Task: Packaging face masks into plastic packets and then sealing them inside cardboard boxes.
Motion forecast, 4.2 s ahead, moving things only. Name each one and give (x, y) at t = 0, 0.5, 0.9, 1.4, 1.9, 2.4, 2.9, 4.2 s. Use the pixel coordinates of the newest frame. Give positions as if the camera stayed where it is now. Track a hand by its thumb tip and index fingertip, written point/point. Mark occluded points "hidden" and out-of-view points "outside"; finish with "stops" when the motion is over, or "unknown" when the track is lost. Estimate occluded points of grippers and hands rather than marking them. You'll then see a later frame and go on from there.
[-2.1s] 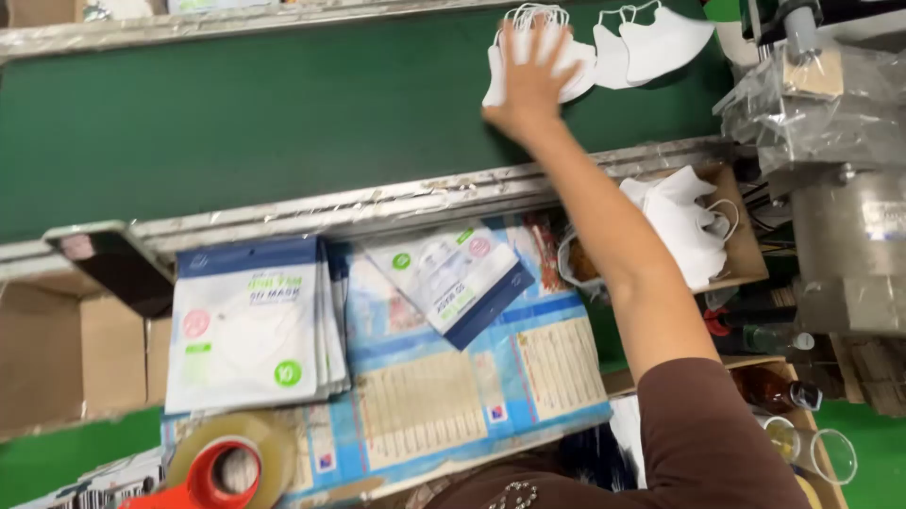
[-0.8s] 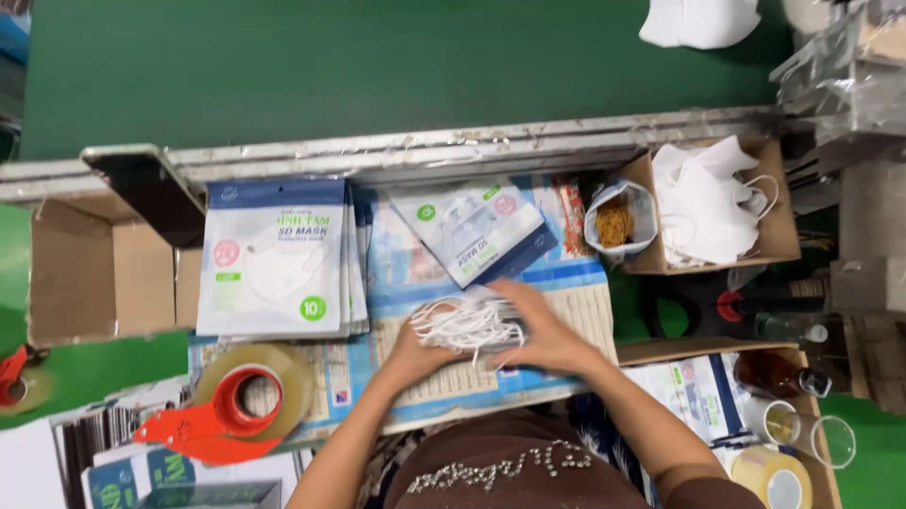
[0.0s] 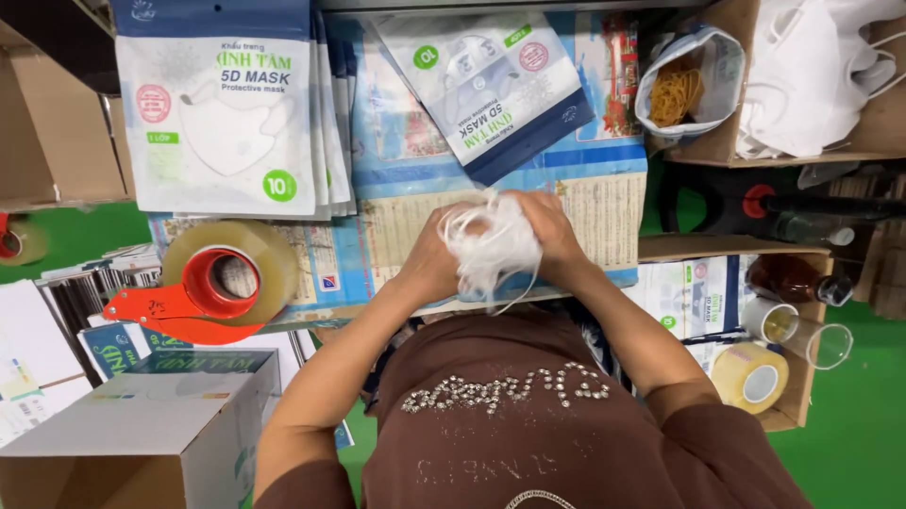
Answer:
stack of white masks: (491, 243) (600, 159) (607, 159) (593, 122) (617, 176) hidden hidden hidden
blue and white mask packet: (488, 92) (468, 87) (469, 93) (475, 75) (490, 128) (506, 240) (500, 260) (356, 189)
left hand: (495, 268)/(497, 228) (508, 160)/(515, 135) (528, 148)/(517, 134) (521, 137)/(528, 122) (534, 194)/(523, 175) (552, 284)/(551, 248) (512, 237)/(508, 209) (297, 190)/(234, 125)
right hand: (499, 248)/(502, 204) (568, 179)/(564, 158) (565, 179)/(574, 152) (553, 157)/(549, 135) (546, 187)/(542, 170) (531, 252)/(515, 240) (530, 243)/(514, 225) (436, 176)/(431, 177)

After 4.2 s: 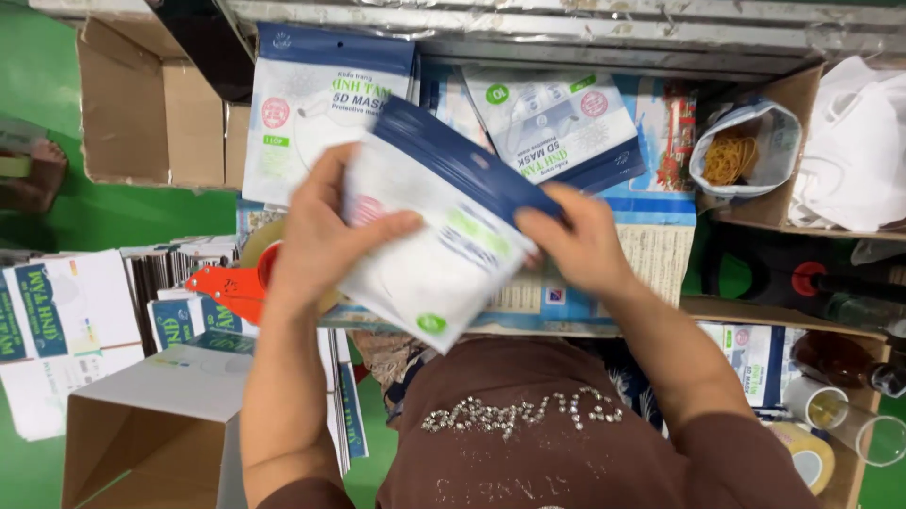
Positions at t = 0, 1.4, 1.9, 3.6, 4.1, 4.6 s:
bundle of filled mask packets: (326, 106) (350, 129) (529, 291) hidden hidden hidden
left hand: (415, 218)/(378, 158) (325, 149)/(271, 112) (499, 295)/(488, 245) (108, 442)/(106, 435) unknown
right hand: (522, 228)/(516, 228) (377, 172)/(393, 120) (555, 323)/(580, 254) (494, 226)/(502, 169) outside (538, 27)/outside

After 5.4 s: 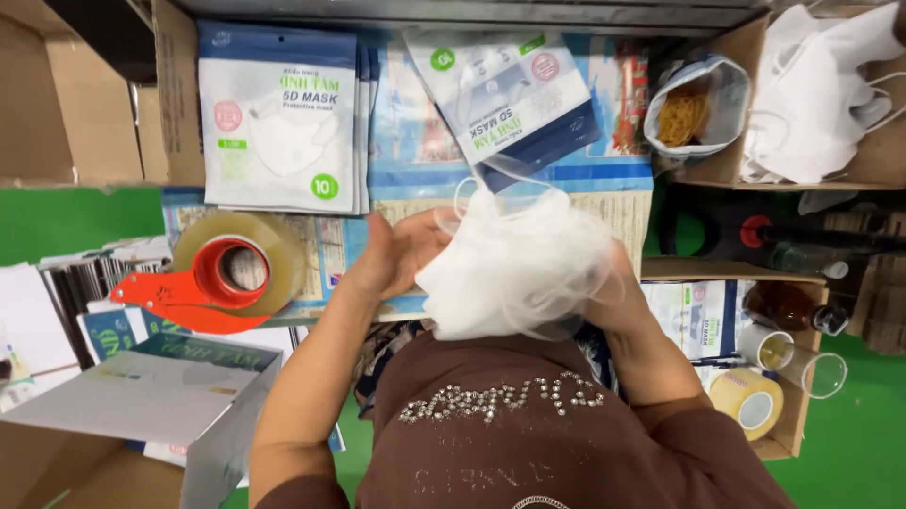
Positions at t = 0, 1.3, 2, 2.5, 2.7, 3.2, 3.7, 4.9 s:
stack of white masks: (512, 266) (634, 181) (606, 140) (630, 209) (572, 239) hidden hidden hidden
blue and white mask packet: (503, 99) (494, 102) (490, 81) (495, 128) (503, 205) (559, 274) (504, 271) (264, 94)
left hand: (408, 241)/(478, 219) (525, 168)/(528, 152) (541, 153)/(538, 149) (555, 209)/(548, 183) (565, 251)/(558, 227) (566, 295)/(573, 239) (532, 261)/(519, 257) (278, 78)/(241, 40)
right hand: (536, 281)/(541, 225) (590, 190)/(586, 173) (567, 165)/(569, 141) (560, 203)/(555, 183) (545, 236)/(546, 204) (572, 288)/(570, 274) (554, 273)/(553, 268) outside

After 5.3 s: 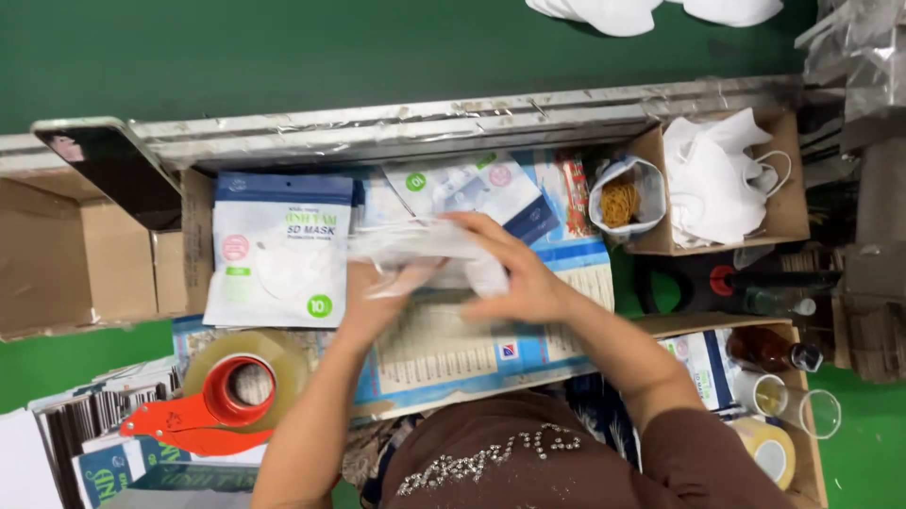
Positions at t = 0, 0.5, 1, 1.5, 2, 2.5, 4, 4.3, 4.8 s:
stack of white masks: (432, 257) (560, 361) (529, 395) (585, 321) (593, 317) (616, 274) hidden hidden hidden
blue and white mask packet: (474, 195) (474, 195) (474, 195) (466, 225) (463, 215) (457, 218) (540, 364) (531, 373) (528, 357)
left hand: (425, 262)/(415, 234) (466, 392)/(469, 314) (503, 382)/(506, 349) (499, 294)/(508, 271) (507, 259)/(497, 250) (515, 269)/(514, 261) (549, 360)/(544, 349) (555, 365)/(545, 359) (495, 327)/(494, 305)
right hand: (465, 312)/(444, 233) (517, 383)/(515, 329) (511, 369)/(510, 323) (544, 321)/(542, 285) (546, 307)/(552, 282) (529, 277)/(526, 262) (559, 352)/(566, 348) (550, 366)/(552, 362) (578, 374)/(576, 368)

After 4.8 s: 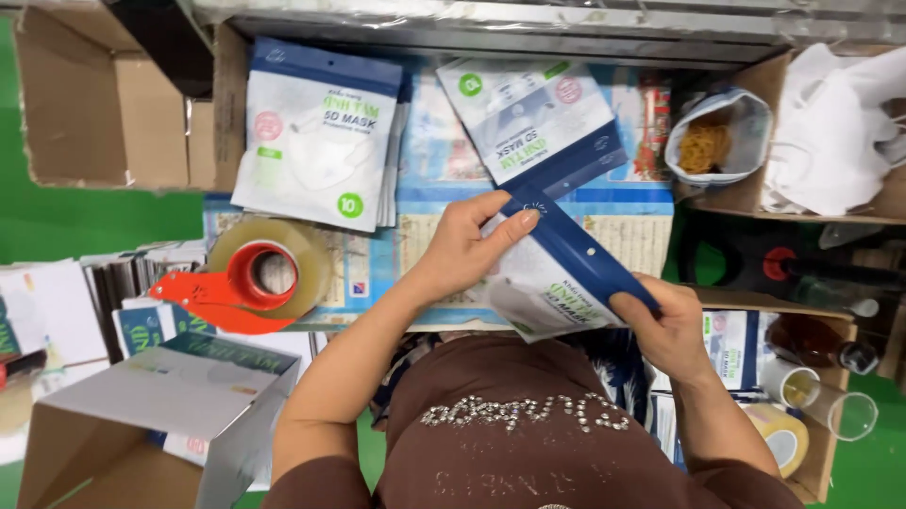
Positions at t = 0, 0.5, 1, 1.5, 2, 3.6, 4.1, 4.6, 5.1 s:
stack of white masks: hidden hidden hidden hidden hidden outside outside (465, 195) (532, 271)
blue and white mask packet: (559, 271) (302, 122) hidden hidden hidden hidden hidden hidden hidden
bundle of filled mask packets: hidden hidden (289, 103) (491, 270) (447, 212) hidden hidden hidden (166, 420)
left hand: (531, 224)/(534, 201) (286, 119)/(233, 82) (266, 104)/(244, 84) (446, 306)/(396, 201) (401, 220)/(425, 199) (140, 407)/(99, 408) (266, 293)/(244, 288) (449, 212)/(448, 185) (369, 209)/(472, 224)
right hand: (612, 296)/(609, 291) (433, 159)/(418, 147) (304, 123)/(332, 103) (506, 291)/(528, 213) (562, 309)/(538, 226) (387, 60)/outside outside (485, 262)/(464, 177) (532, 280)/(538, 238)

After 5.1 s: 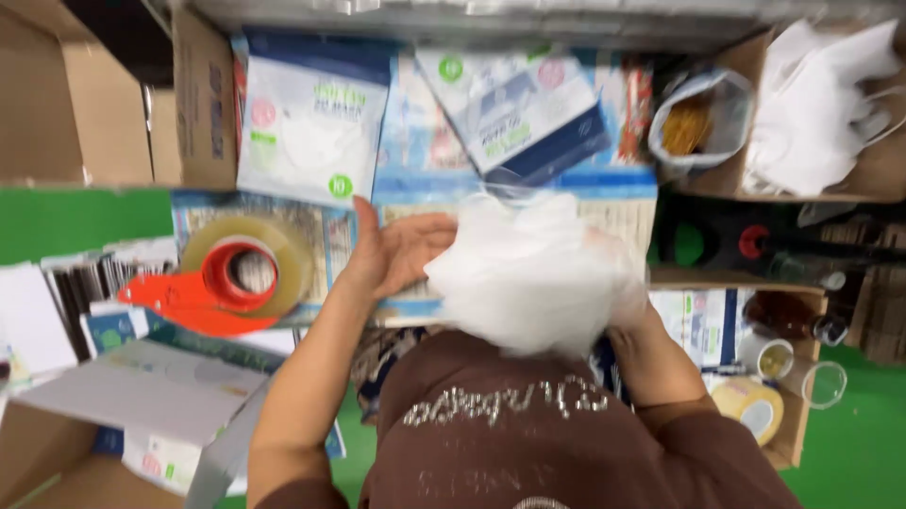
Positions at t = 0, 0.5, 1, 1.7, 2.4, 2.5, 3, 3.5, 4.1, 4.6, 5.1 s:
stack of white masks: (527, 276) (507, 273) (561, 246) (618, 199) (597, 195) (563, 296) hidden hidden hidden hidden hidden
blue and white mask packet: (517, 113) (517, 113) (517, 113) (512, 94) (496, 157) (515, 205) (518, 268) (545, 278) (528, 228) (309, 102) (319, 84)
left hand: (362, 220)/(467, 230) (502, 283)/(510, 243) (517, 230)/(535, 201) (542, 155)/(541, 154) (557, 224)/(554, 215) (559, 248)/(549, 227) (586, 316)/(590, 259) (550, 271)/(544, 265) (494, 197)/(476, 171) (313, 97)/(260, 48) (401, 100)/(357, 41)
right hand: (526, 284)/(531, 240) (508, 268)/(513, 226) (552, 257)/(555, 219) (575, 208)/(580, 187) (563, 222)/(558, 205) (549, 242)/(559, 217) (555, 293)/(555, 288) (553, 274)/(561, 263) (588, 249)/(582, 240) outside unknown

